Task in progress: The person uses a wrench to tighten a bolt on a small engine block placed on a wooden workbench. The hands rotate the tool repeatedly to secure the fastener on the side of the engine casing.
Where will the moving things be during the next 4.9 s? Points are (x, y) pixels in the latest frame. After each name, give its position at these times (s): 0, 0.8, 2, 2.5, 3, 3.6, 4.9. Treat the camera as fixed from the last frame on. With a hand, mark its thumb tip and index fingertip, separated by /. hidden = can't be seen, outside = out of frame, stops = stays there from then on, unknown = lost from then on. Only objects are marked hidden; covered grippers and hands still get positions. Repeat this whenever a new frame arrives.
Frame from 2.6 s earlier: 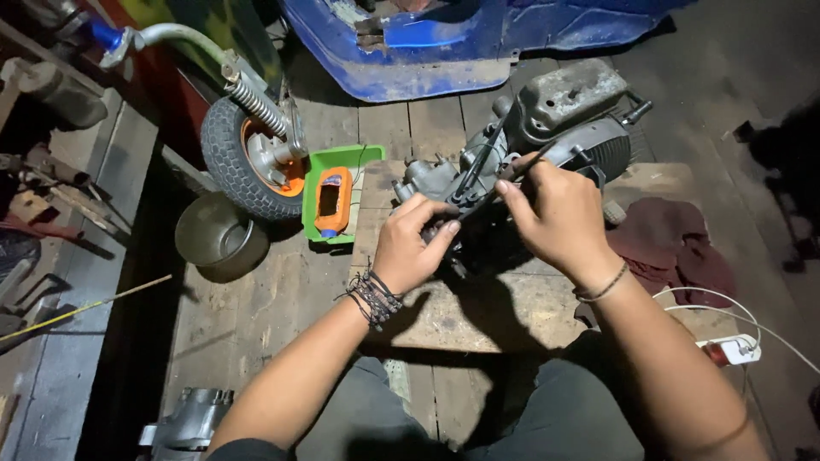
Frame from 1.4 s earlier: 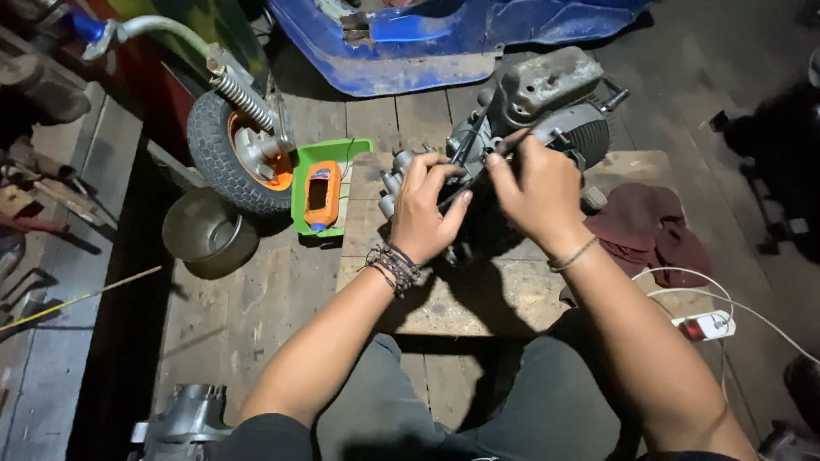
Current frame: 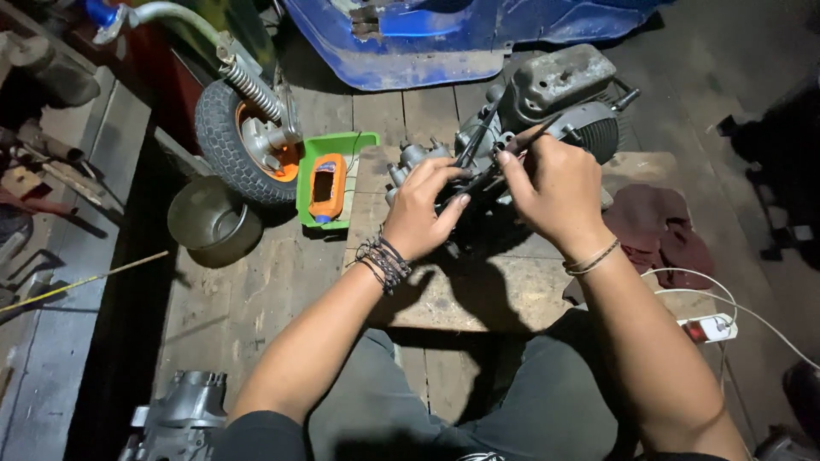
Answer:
long dark metal hand tool (file): (493, 168) (481, 177) (480, 177) (485, 176) (497, 168) (505, 162) (474, 183)
right hand: (507, 155)/(517, 152) (493, 168)/(517, 169) (495, 172)/(513, 165) (495, 166)/(513, 160) (506, 162)/(516, 156) (515, 157)/(524, 151) (486, 182)/(504, 173)

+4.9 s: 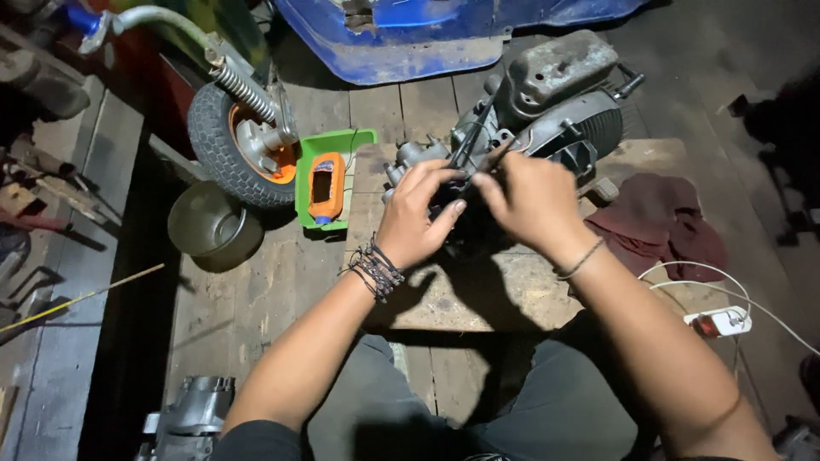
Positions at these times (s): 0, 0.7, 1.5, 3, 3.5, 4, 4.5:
long dark metal hand tool (file): (470, 183) (475, 180) (464, 195) (487, 170) (489, 169) (474, 181) (489, 169)
right hand: (482, 182)/(501, 172) (483, 176)/(509, 174) (478, 193)/(485, 178) (496, 163)/(506, 158) (500, 165)/(503, 157) (484, 179)/(494, 167) (495, 163)/(505, 160)

